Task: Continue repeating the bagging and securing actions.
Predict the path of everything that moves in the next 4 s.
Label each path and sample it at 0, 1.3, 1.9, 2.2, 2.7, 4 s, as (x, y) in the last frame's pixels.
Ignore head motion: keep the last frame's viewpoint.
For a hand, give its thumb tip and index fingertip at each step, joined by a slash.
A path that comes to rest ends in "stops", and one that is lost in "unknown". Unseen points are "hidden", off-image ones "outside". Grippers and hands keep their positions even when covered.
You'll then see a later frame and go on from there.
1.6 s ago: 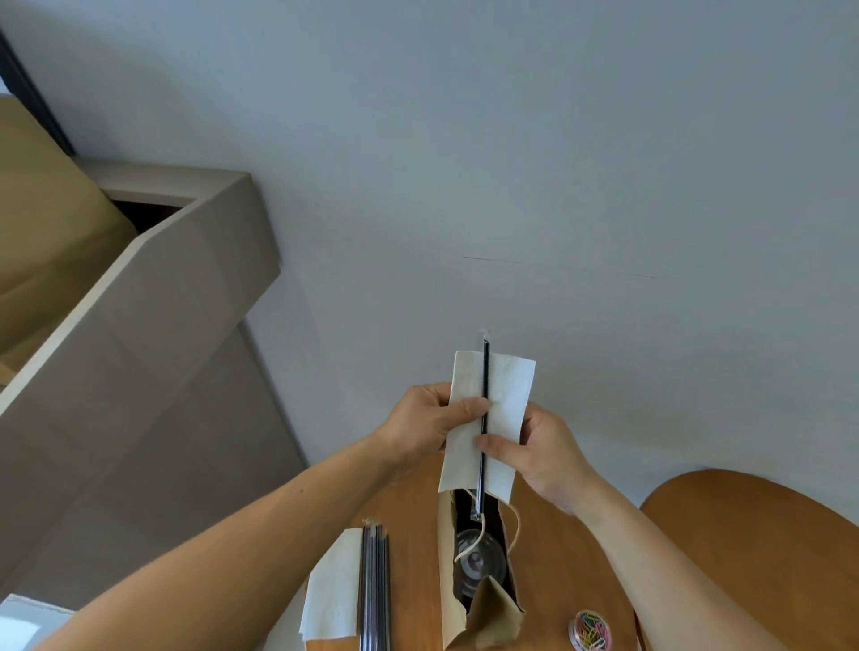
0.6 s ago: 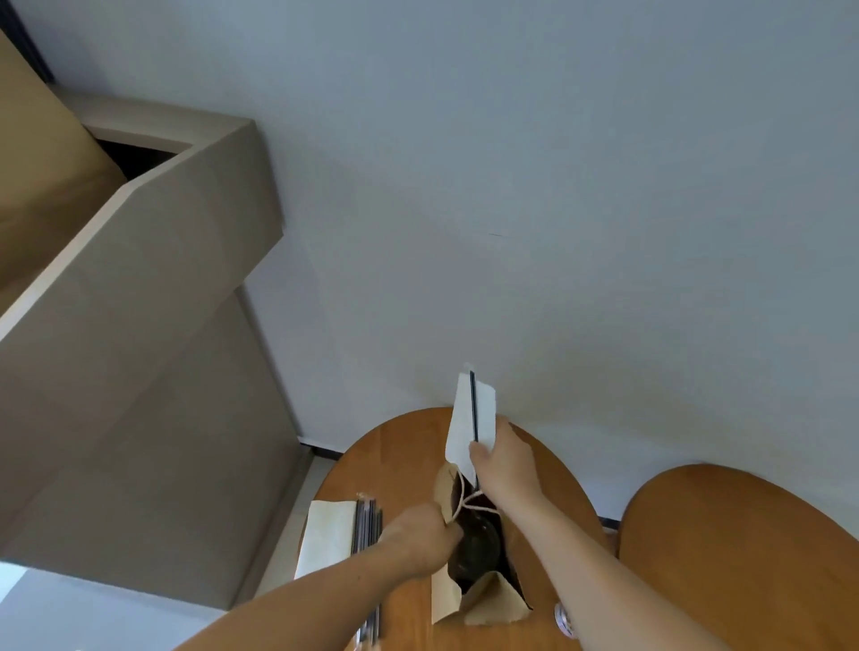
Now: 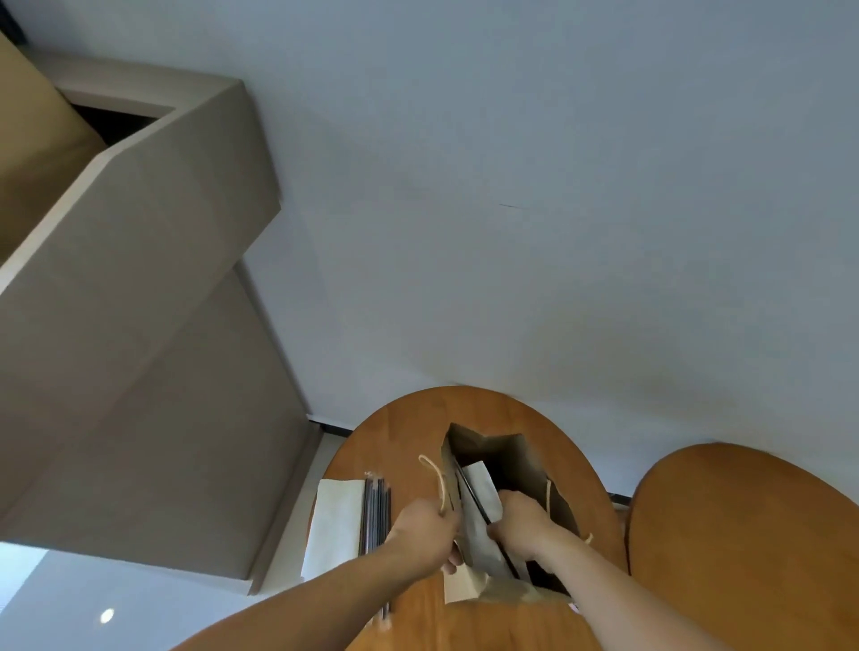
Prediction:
brown paper bag with handles: (503, 517) (501, 529) (499, 542) (508, 556) (531, 566) (557, 515)
left hand: (449, 511)/(457, 545) (473, 522)/(458, 484) (510, 549)/(498, 508) (476, 512)/(482, 520) (490, 540)/(498, 528) (498, 475)/(487, 492)
right hand: (486, 523)/(477, 522) (560, 434)/(572, 437) (531, 479)/(473, 511) (528, 503)/(526, 471) (529, 533)/(524, 519) (589, 583)/(596, 602)

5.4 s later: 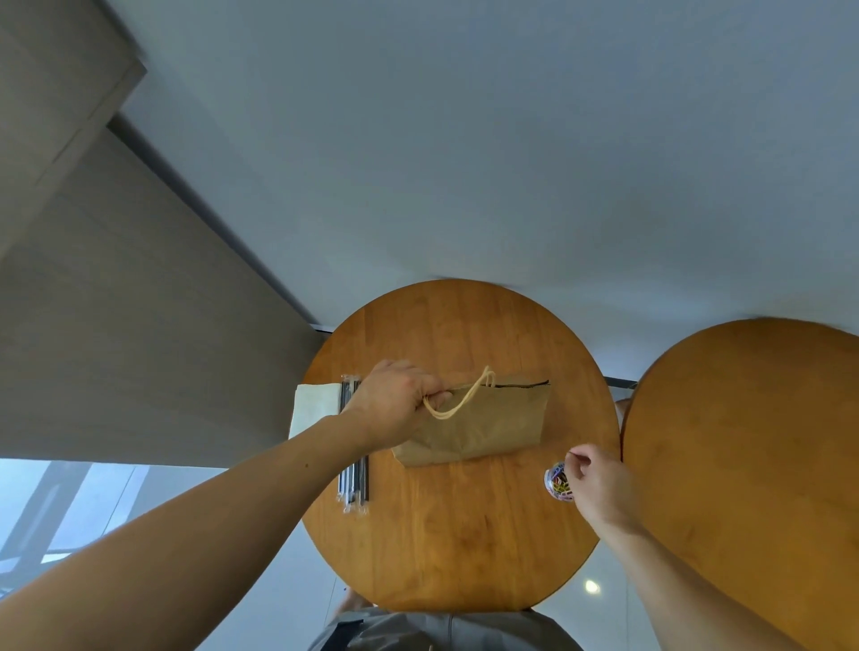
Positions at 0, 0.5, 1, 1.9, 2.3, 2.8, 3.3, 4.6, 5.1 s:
brown paper bag with handles: (474, 423) (463, 430) (454, 441) (457, 432) (456, 431) (458, 433) (460, 435) (463, 430) (384, 425)
small red paper clip: (570, 459) (494, 422) hidden hidden hidden hidden hidden (466, 396) (375, 351)
left hand: (447, 391)/(451, 392) (446, 386)/(456, 386) (460, 397)/(456, 392) (448, 385)/(457, 381) (446, 382)/(457, 378) (448, 385)/(461, 373) (446, 388)/(453, 393) (397, 417)/(400, 419) (278, 407)/(293, 412)
right hand: (571, 460)/(568, 459) (491, 428)/(486, 419) (472, 404)/(457, 392) (463, 375)/(456, 366) (459, 377)/(458, 370) (458, 374)/(466, 375) (456, 385)/(467, 379) (526, 405)/(526, 403) (474, 352)/(469, 354)

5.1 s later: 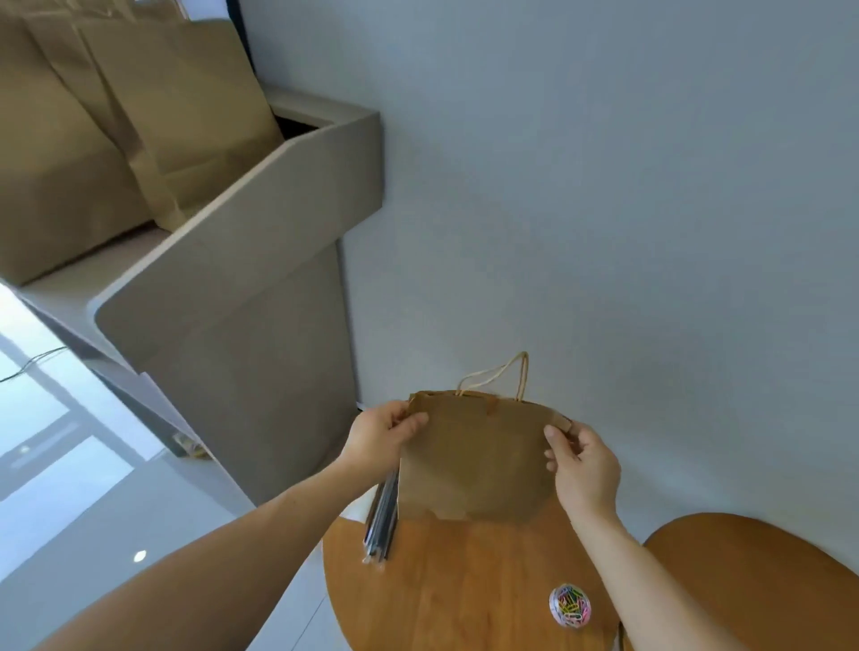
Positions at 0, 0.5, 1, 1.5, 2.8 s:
brown paper bag with handles: (479, 456) (298, 302) outside outside (52, 170)
small red paper clip: (490, 404) (300, 172) outside outside outside
left hand: (421, 416)/(424, 425) (155, 204)/(171, 224) outside outside outside
right hand: (550, 429)/(547, 429) (421, 199)/(416, 205) outside outside (55, 79)/(80, 33)

